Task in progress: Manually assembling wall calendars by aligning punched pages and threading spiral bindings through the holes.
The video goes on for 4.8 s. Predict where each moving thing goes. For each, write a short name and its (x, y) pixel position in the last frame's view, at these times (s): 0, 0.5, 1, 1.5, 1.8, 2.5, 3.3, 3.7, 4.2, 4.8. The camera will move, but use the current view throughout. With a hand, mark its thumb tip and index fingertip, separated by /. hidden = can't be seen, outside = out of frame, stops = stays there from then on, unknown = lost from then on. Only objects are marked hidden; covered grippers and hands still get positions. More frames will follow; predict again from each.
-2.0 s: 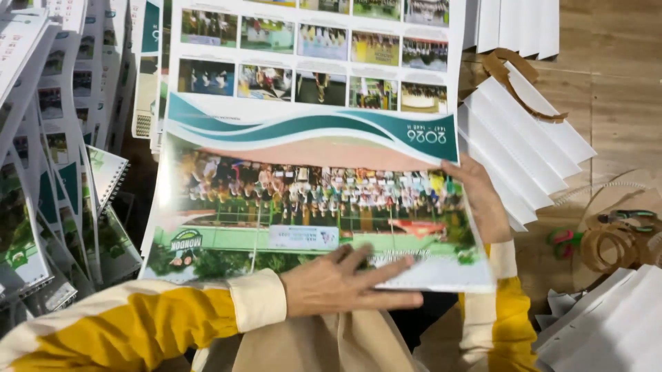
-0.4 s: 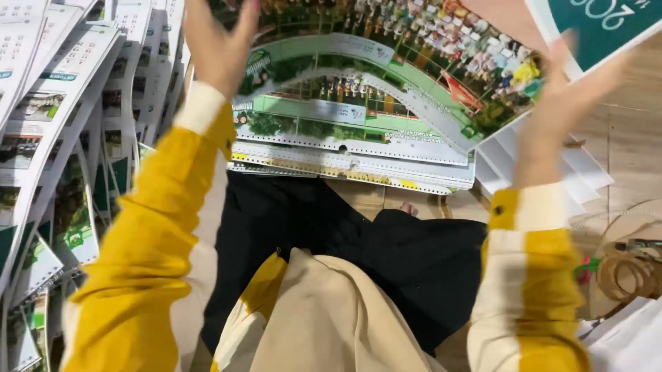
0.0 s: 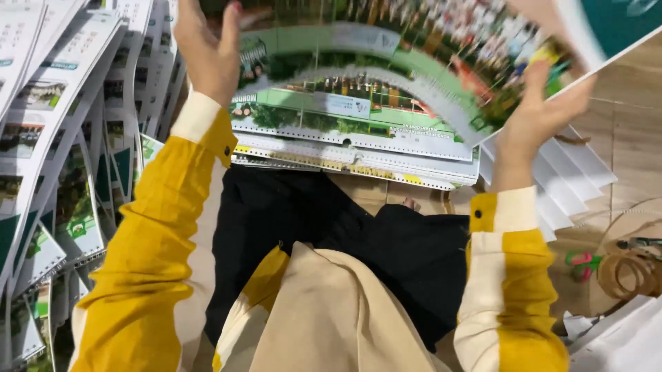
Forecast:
2026 wall calendar with group photo cover: (403, 36) (349, 69) (337, 92) (338, 94) stops
white wire spiral binding: hidden hidden hidden hidden hidden (472, 199) (401, 197) (399, 182) stops
left hand: (230, 12)/outside (222, 91)/(191, 56) (216, 132)/(197, 115) (234, 179)/(237, 178) (286, 203)/(288, 198) (395, 231)/(393, 210) (368, 195)/(358, 184) (369, 178)/(357, 181) (374, 179)/(364, 180) (368, 178)/(362, 179)
right hand: (534, 63)/(572, 54) (465, 144)/(474, 127) (455, 164)/(476, 153) (531, 176)/(528, 171) (513, 174)/(530, 168) (487, 198)/(484, 192) (424, 200)/(418, 191) (424, 181)/(420, 185) stops

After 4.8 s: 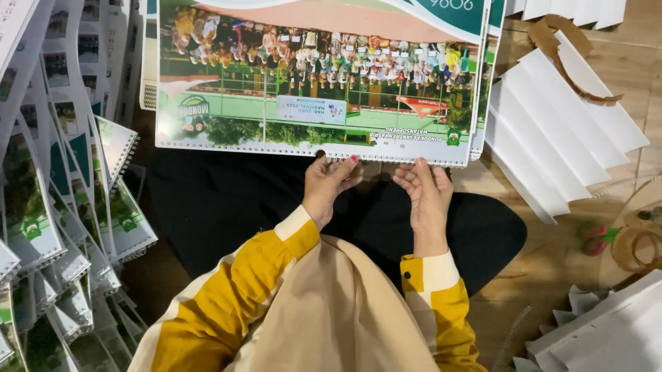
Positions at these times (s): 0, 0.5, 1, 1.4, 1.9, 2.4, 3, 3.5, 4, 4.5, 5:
2026 wall calendar with group photo cover: (319, 64) (318, 66) (320, 65) (314, 64) (312, 67) (315, 67) (318, 69) (310, 63) (311, 42) (317, 47) (317, 47)
left hand: (354, 159)/(348, 160) (354, 159)/(351, 161) (355, 155)/(352, 164) (355, 154)/(350, 165) (350, 157)/(341, 165) (353, 157)/(341, 169) (346, 151)/(337, 164) (352, 156)/(343, 169) (344, 165)/(352, 173) (336, 211)/(344, 208) (263, 184)/(270, 177)
right hand: (420, 161)/(417, 167) (422, 161)/(421, 168) (419, 161)/(418, 169) (422, 160)/(415, 173) (430, 162)/(425, 175) (441, 163)/(435, 172) (464, 161)/(453, 170) (484, 153)/(475, 163) (520, 153)/(546, 149) (597, 147)/(583, 167) (307, 179)/(299, 172)

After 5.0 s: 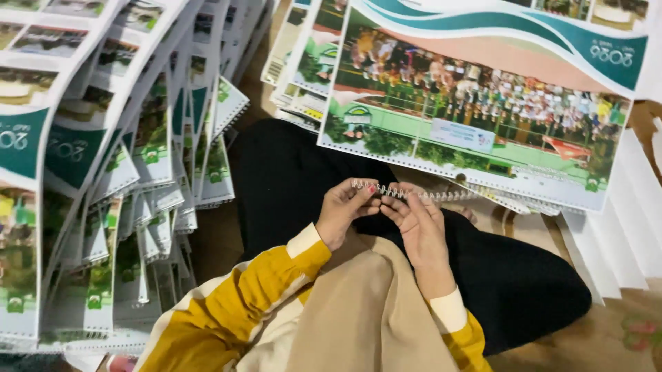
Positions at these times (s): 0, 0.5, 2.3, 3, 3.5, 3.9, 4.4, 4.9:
2026 wall calendar with group photo cover: (481, 83) (481, 83) (434, 53) (478, 103) (481, 106) (461, 95) (447, 74) (447, 74)
white wire spiral binding: (414, 193) (385, 181) (394, 156) (389, 160) (403, 161) (394, 157) (389, 154) (389, 154)
left hand: (371, 187)/(374, 182) (341, 161)/(341, 154) (351, 132)/(350, 128) (341, 143)/(336, 142) (349, 144)/(342, 143) (340, 143)/(333, 141) (325, 153)/(328, 165) (367, 194)/(372, 209)
right hand: (415, 194)/(404, 186) (412, 183)/(403, 173) (453, 158)/(456, 149) (439, 170)/(437, 174) (444, 169)/(440, 180) (424, 186)/(418, 198) (644, 237)/(657, 241) outside

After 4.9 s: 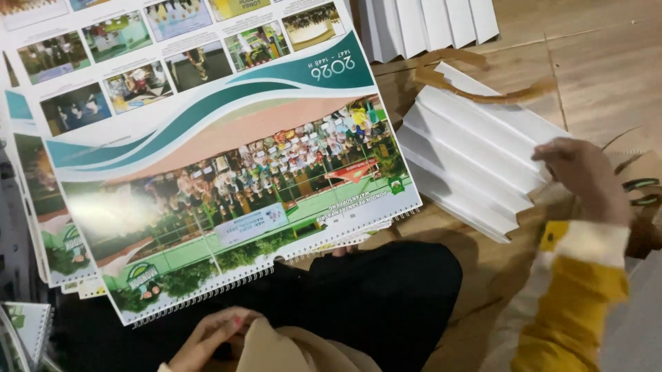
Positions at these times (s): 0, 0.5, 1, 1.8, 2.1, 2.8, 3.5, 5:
2026 wall calendar with group photo cover: (222, 155) (222, 155) (222, 155) (222, 155) (222, 155) (236, 150) (191, 178) hidden
white wire spiral binding: (354, 234) (354, 234) (354, 234) (354, 234) (354, 234) (352, 241) (297, 304) hidden
white wire spiral binding: (202, 297) (202, 297) (202, 297) (202, 297) (202, 297) (212, 287) (122, 315) hidden
white wire spiral binding: hidden (248, 290) outside hidden hidden hidden hidden hidden
left hand: (241, 313)/(262, 312) (258, 302)/(268, 276) outside outside outside (124, 313)/(149, 284) (215, 270)/(206, 267) (121, 346)/(95, 328)
right hand: (542, 156)/(534, 158) (288, 288)/(275, 302) outside outside (226, 335)/(218, 333) (430, 169)/(432, 161) (345, 261)/(340, 246) (392, 166)/(388, 153)

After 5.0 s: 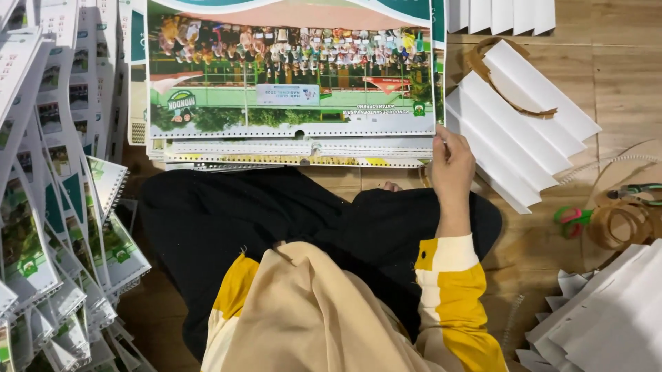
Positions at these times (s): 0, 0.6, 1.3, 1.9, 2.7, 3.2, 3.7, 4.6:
2026 wall calendar pages with group photo cover: (290, 52) (304, 68) (299, 62) (286, 77) (292, 78) (289, 75) (291, 73) (292, 80)
white accordion-folded paper: (517, 124) (517, 124) (517, 124) (527, 133) (512, 56) (503, 13) hidden hidden
white accordion-folded paper: (502, 16) (502, 16) (502, 16) (502, 16) (502, 16) (502, 16) (502, 16) outside
left hand: (180, 201)/(160, 181) (357, 156)/(364, 107) (406, 143)/(401, 103) (380, 134)/(390, 130) (403, 149)/(409, 145) (402, 163)/(410, 149) (410, 156)/(407, 152) (414, 160)/(408, 160)
right hand: (440, 137)/(439, 126) (449, 126)/(451, 117) (439, 121)/(457, 108) (492, 164)/(496, 159) unknown

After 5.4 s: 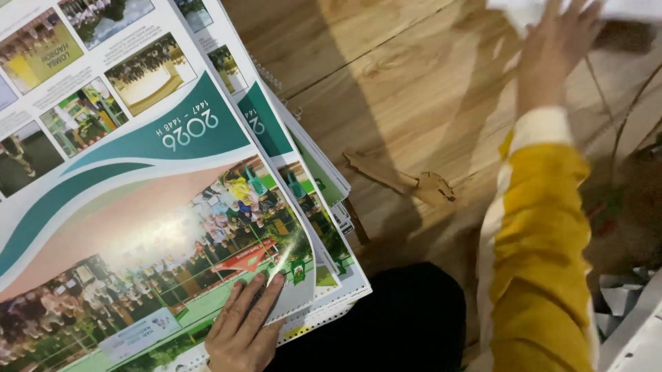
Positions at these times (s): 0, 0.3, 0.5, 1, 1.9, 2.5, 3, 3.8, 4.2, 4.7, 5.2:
2026 wall calendar pages with group photo cover: (119, 263) (113, 273) (110, 293) outside (84, 321) (78, 285) outside (74, 328) (85, 301) outside (83, 300)
white accordion-folded paper: (584, 12) (598, 62) (616, 127) hidden hidden hidden hidden hidden hidden hidden hidden
left hand: (289, 316)/(287, 315) (291, 319)/(292, 310) (297, 325)/(296, 308) (238, 346)/(251, 321) (261, 288)/(257, 280) (259, 278)/(246, 282) outside (259, 293)/(267, 289) (268, 278)/(275, 272) (128, 327)/(128, 335) (284, 279)/(281, 268)

